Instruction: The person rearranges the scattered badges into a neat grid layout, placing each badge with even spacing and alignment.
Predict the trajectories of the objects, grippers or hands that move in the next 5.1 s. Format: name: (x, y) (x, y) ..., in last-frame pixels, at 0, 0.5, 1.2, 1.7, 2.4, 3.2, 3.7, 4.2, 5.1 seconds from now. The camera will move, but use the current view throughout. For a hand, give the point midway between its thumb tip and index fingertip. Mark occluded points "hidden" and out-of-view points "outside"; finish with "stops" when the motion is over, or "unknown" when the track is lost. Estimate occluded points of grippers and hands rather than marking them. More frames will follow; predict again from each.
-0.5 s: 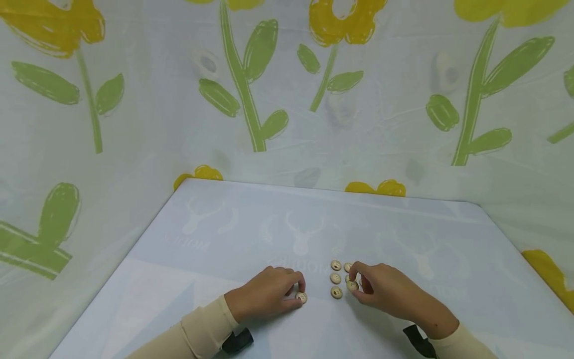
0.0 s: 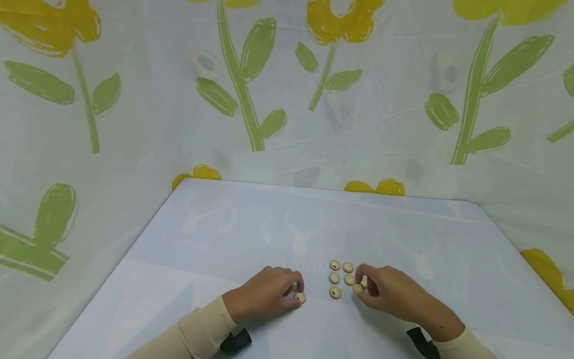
small round wooden badge: (358, 289) (363, 293) (367, 294) stops
small round wooden badge: (300, 297) (300, 297) (300, 297) (300, 297) (300, 297) (302, 297) (307, 294) (333, 289) (350, 289)
left hand: (300, 300) (300, 298) (301, 298) (301, 298) (301, 299) (302, 299) (306, 297) (332, 292) (351, 290)

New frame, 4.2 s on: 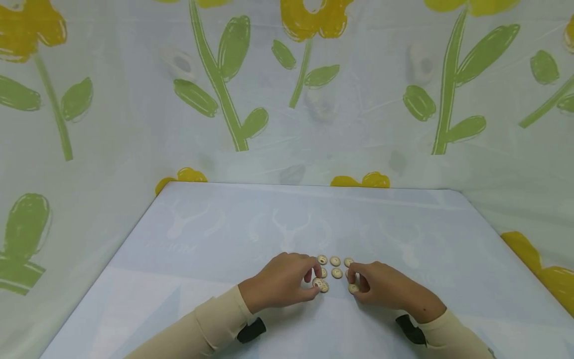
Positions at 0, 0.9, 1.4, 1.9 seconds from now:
small round wooden badge: (318, 283) (337, 282) (339, 286) (340, 286)
left hand: (317, 286) (336, 284) (339, 289) (339, 291)

